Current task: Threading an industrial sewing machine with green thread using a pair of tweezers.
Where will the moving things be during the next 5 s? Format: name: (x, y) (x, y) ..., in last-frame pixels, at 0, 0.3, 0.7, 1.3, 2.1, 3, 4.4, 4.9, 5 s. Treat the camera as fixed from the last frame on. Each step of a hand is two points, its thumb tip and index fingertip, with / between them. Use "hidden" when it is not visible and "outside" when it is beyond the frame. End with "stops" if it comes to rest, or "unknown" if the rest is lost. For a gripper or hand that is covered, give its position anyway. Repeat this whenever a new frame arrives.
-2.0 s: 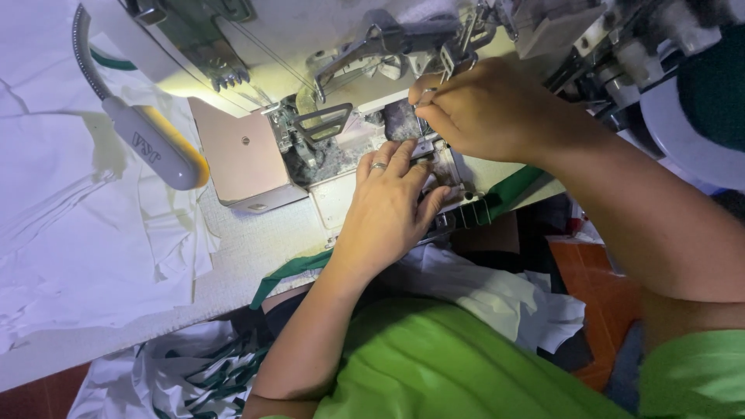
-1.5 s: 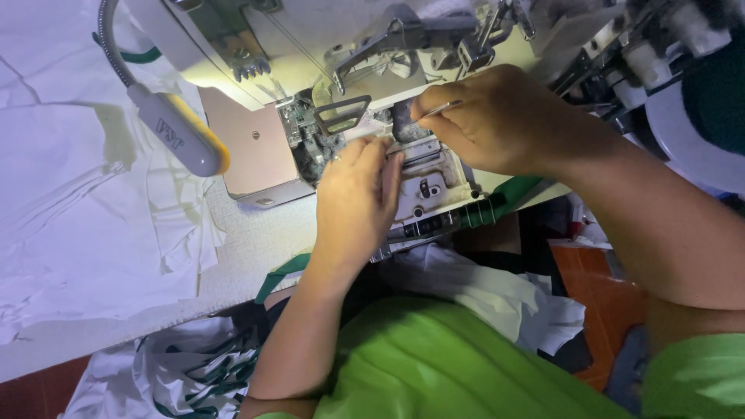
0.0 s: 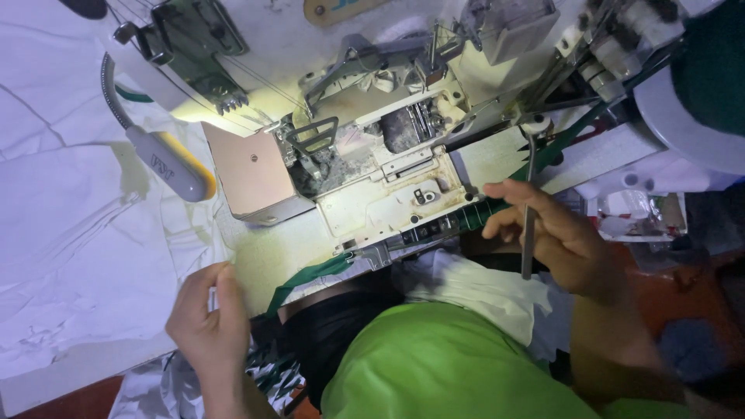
curved metal tweezers: (529, 215) (428, 229) (361, 278) (343, 278) (431, 199) (436, 152) (427, 147) (421, 144) (420, 142)
white and yellow gooseneck lamp: (172, 165) (172, 165) (172, 165) (172, 165) (172, 165) (172, 165) (172, 165) (263, 164) (262, 162)
thin sewing thread: hidden hidden (312, 239) (300, 248) hidden hidden hidden hidden hidden
left hand: (224, 273)/(233, 268) (289, 244)/(299, 245) (299, 245)/(308, 244) (294, 256)/(300, 253) (347, 237)/(341, 224) (391, 244)/(364, 209) (191, 240)/(145, 208) (274, 168)/(258, 156) (274, 161)/(257, 158)
right hand: (526, 238)/(502, 189) (433, 265)/(410, 240) (364, 278)/(338, 271) (348, 285)/(324, 277) (431, 200)/(414, 193) (438, 153)/(417, 138) (428, 146)/(405, 139) (420, 142)/(402, 133) (419, 141)/(402, 133)

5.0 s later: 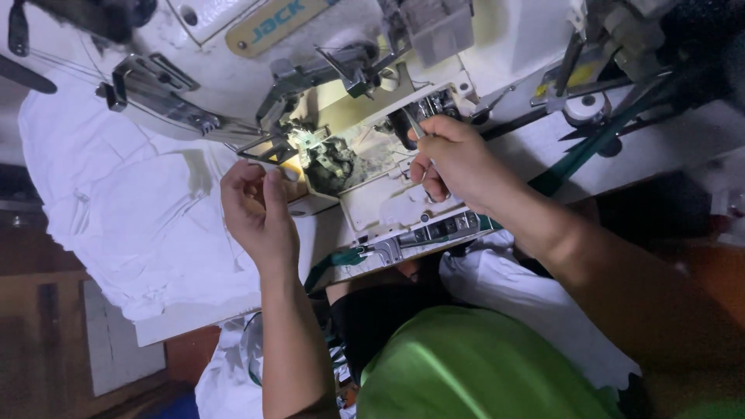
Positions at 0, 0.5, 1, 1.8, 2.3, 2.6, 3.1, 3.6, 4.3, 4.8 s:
white and yellow gooseneck lamp: (270, 171) (282, 159) (288, 153) (288, 167) (292, 165) stops
left hand: (270, 172)/(260, 169) (284, 162)/(281, 162) (290, 150)/(290, 155) (284, 162)/(292, 182) (285, 164)/(295, 185) stops

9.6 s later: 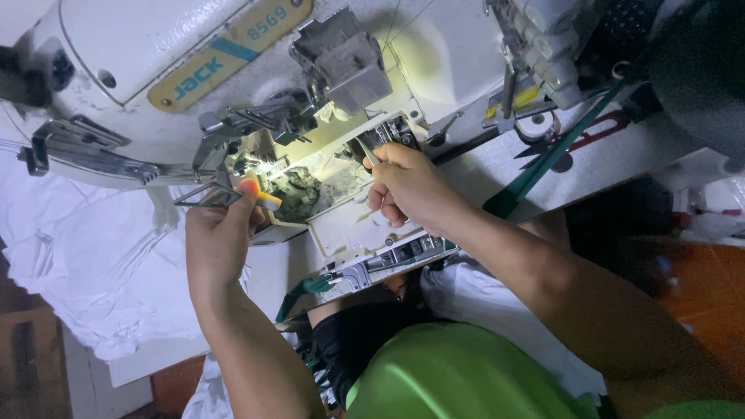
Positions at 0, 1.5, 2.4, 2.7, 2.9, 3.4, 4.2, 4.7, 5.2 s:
curved metal tweezers: (380, 170) (377, 170) (388, 227) (391, 216) (371, 199) (351, 195) (347, 190) (363, 175) (375, 245)
thin sewing thread: hidden hidden (348, 193) (347, 197) (344, 199) (337, 204) (337, 199) stops
left hand: (247, 193)/(267, 222) (248, 188)/(268, 219) (344, 199)/(345, 192) (331, 200)/(343, 204) (333, 205)/(343, 211) (329, 205)/(339, 217) (334, 206)/(339, 199) (322, 196)/(336, 202) (327, 196)/(337, 199)
right hand: (377, 171)/(362, 168) (378, 174)/(364, 167) (387, 225)/(368, 218) (396, 229)/(381, 222) (364, 211)/(353, 199) (346, 203)/(348, 207) (344, 196)/(345, 198) (365, 200)/(355, 182) (374, 242)/(357, 240)

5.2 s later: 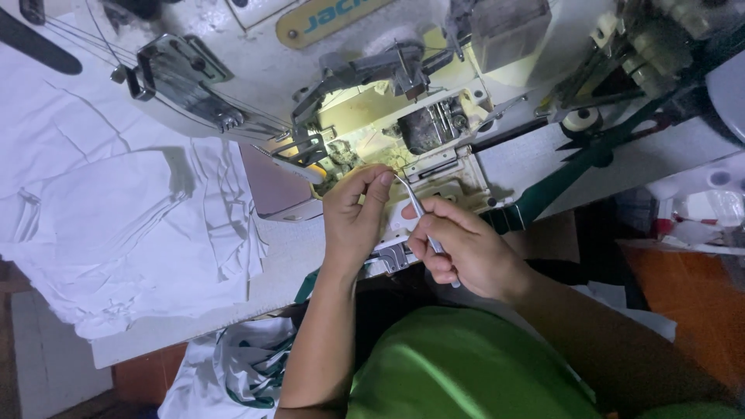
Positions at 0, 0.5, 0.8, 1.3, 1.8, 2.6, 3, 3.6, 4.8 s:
curved metal tweezers: (425, 226) (426, 223) (427, 222) (437, 201) (442, 167) stops
left hand: (389, 170)/(396, 175) (392, 171)/(398, 172) (393, 171)/(399, 171) (386, 189)/(378, 170) (346, 250)/(342, 234) (351, 245)/(347, 232) (352, 245)/(349, 232) (354, 246)/(352, 233) (354, 245)/(354, 236)
right hand: (425, 223)/(406, 220) (424, 219)/(403, 213) (422, 215)/(402, 211) (426, 184)/(410, 182) (438, 156)/(419, 153) (430, 141)/(415, 148) (430, 141)/(414, 146) (427, 139)/(420, 149) (431, 145)/(411, 152)

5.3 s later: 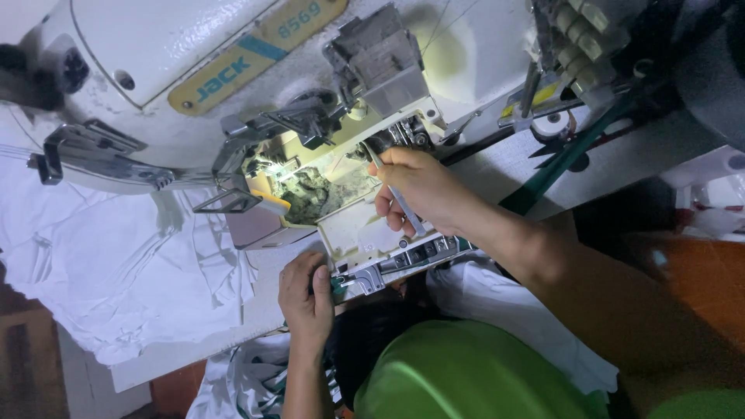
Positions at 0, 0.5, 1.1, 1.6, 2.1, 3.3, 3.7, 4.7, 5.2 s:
curved metal tweezers: (395, 189) (395, 188) (394, 190) (395, 193) (396, 188) (395, 188) (399, 189) (366, 158) (363, 158)
left hand: (321, 271)/(324, 258) (320, 274)/(322, 262) (321, 272)/(322, 262) (320, 273)/(322, 264) (320, 273)/(322, 263) (320, 273)/(323, 262) (320, 273)/(322, 263) (299, 267)/(309, 256) (298, 269)/(307, 258)
right hand: (372, 168)/(375, 181) (379, 171)/(369, 177) (377, 177)/(367, 179) (377, 180)/(369, 176) (382, 173)/(371, 175) (382, 174)/(369, 175) (383, 172)/(371, 174) (393, 165)/(397, 176) (399, 175)/(397, 175)

